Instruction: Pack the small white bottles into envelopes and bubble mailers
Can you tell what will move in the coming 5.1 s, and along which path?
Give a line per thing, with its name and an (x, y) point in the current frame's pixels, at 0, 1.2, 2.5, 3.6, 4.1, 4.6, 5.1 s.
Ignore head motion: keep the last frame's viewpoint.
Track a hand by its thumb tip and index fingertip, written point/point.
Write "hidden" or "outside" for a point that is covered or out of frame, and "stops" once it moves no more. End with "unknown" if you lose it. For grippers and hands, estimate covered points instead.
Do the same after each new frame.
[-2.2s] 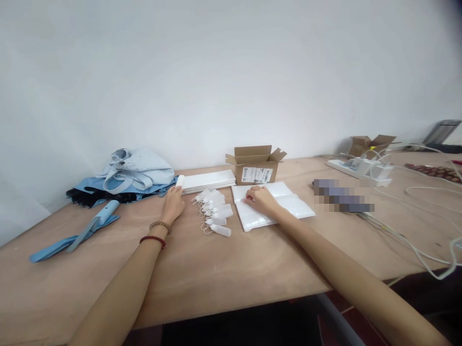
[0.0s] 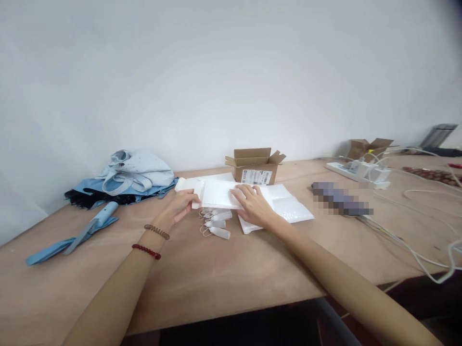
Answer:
white bubble mailer envelope: (225, 194) (257, 192) (256, 195) (255, 193) (257, 194) stops
small white bottle: hidden hidden hidden (202, 198) (203, 197) (213, 194) (222, 198)
right hand: (237, 208)/(231, 192) (245, 196)/(243, 185) (241, 201)/(238, 190) (244, 197)/(241, 186) (244, 198)/(241, 188) (244, 199)/(241, 188) (241, 201)/(238, 192)

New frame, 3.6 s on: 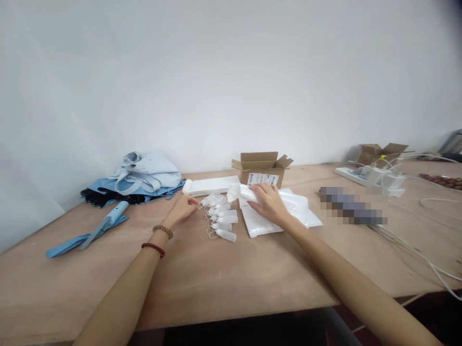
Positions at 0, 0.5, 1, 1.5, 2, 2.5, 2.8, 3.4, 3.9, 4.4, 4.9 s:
white bubble mailer envelope: (261, 197) (263, 198) (264, 198) (264, 200) (264, 206) (264, 204) (264, 204) (263, 202) (265, 202) (264, 202) (262, 203)
small white bottle: (209, 200) (209, 199) (220, 197) (229, 201) hidden hidden hidden hidden hidden hidden hidden
small white bottle: hidden hidden hidden hidden (221, 197) (226, 200) (234, 204) hidden hidden hidden hidden
small white bottle: hidden hidden hidden hidden hidden hidden hidden (213, 196) (208, 196) (229, 200) hidden
left hand: (198, 208)/(200, 207) (202, 198)/(201, 202) (215, 195)/(213, 196) (227, 200)/(226, 202) (215, 195)/(214, 197) (219, 199)/(221, 201) (230, 206)/(233, 207) (210, 198)/(212, 197) (203, 194)/(202, 198) (227, 199)/(227, 200) (234, 209)/(240, 206)
right hand: (251, 200)/(248, 190) (251, 201)/(248, 191) (250, 202)/(248, 192) (247, 204)/(245, 195) (248, 215)/(246, 193) (252, 212)/(247, 191) (249, 213)/(243, 194) (250, 210)/(244, 193) (251, 209)/(247, 192) (250, 209)/(244, 192) (246, 211)/(241, 196)

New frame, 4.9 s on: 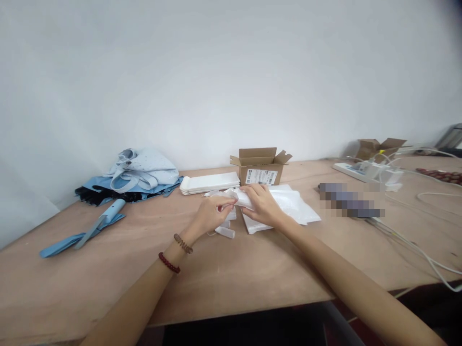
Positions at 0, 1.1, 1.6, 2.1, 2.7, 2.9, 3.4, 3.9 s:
white bubble mailer envelope: (260, 199) (253, 202) (243, 204) (242, 204) (252, 199) (254, 201) (266, 187) (272, 178)
right hand: (244, 207)/(239, 192) (239, 210)/(235, 192) (241, 204)/(228, 197) (239, 205)/(228, 198) (253, 198)/(240, 193) (249, 196)/(239, 194) (248, 188)/(254, 174) (249, 193)/(255, 175)

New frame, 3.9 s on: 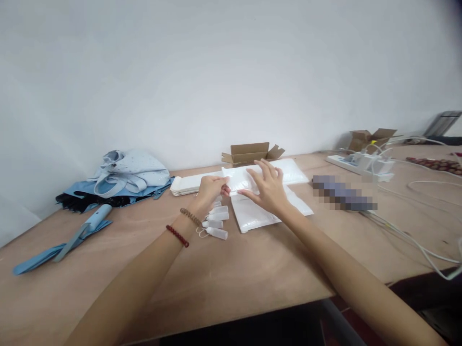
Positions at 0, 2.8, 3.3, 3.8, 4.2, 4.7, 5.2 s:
white bubble mailer envelope: (263, 175) (263, 186) stops
right hand: (241, 192)/(246, 173) (249, 195)/(244, 186) (251, 193)/(243, 187) (250, 193)/(243, 186) (249, 192)/(243, 187) (250, 193)/(242, 190) (239, 192)/(236, 175)

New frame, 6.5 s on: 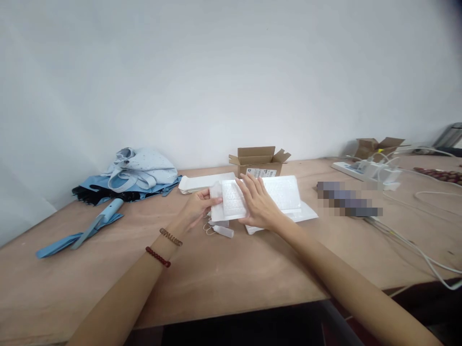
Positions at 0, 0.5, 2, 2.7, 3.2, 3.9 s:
white bubble mailer envelope: (257, 197) (258, 190) (266, 193) stops
left hand: (223, 198)/(224, 190) (208, 191)/(206, 198) (204, 189)/(204, 191) (207, 186)/(207, 188) (209, 192)/(210, 191) (206, 190)/(205, 192)
right hand: (237, 216)/(236, 181) (244, 202)/(241, 180) (249, 199)/(248, 184) (245, 202)/(244, 188) stops

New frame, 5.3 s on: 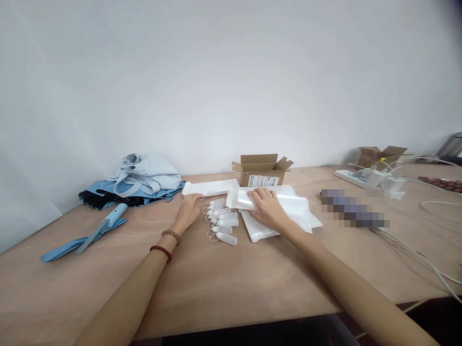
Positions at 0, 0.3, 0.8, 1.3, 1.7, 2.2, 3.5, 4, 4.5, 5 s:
white bubble mailer envelope: (267, 202) (268, 202) (266, 203) (263, 204) (252, 208) (244, 205) (285, 195) (284, 211) (278, 213) (280, 214)
small white bottle: hidden (213, 196) (230, 200) hidden hidden hidden hidden hidden hidden hidden
left hand: (196, 204)/(205, 197) (203, 196)/(208, 195) (220, 206)/(229, 202) (219, 199)/(220, 196) (231, 209)/(231, 205) (229, 209)/(228, 200) (250, 202)/(247, 207) (251, 214)/(250, 203) (208, 187)/(209, 189) (202, 188)/(202, 189)
right hand: (251, 207)/(248, 195) (251, 207)/(249, 194) (247, 210)/(244, 197) (245, 210)/(242, 198) (239, 219)/(237, 200) (245, 213)/(233, 198) (261, 186)/(256, 185) (257, 198)/(254, 200) (255, 204)/(253, 207) (255, 201)/(255, 204)

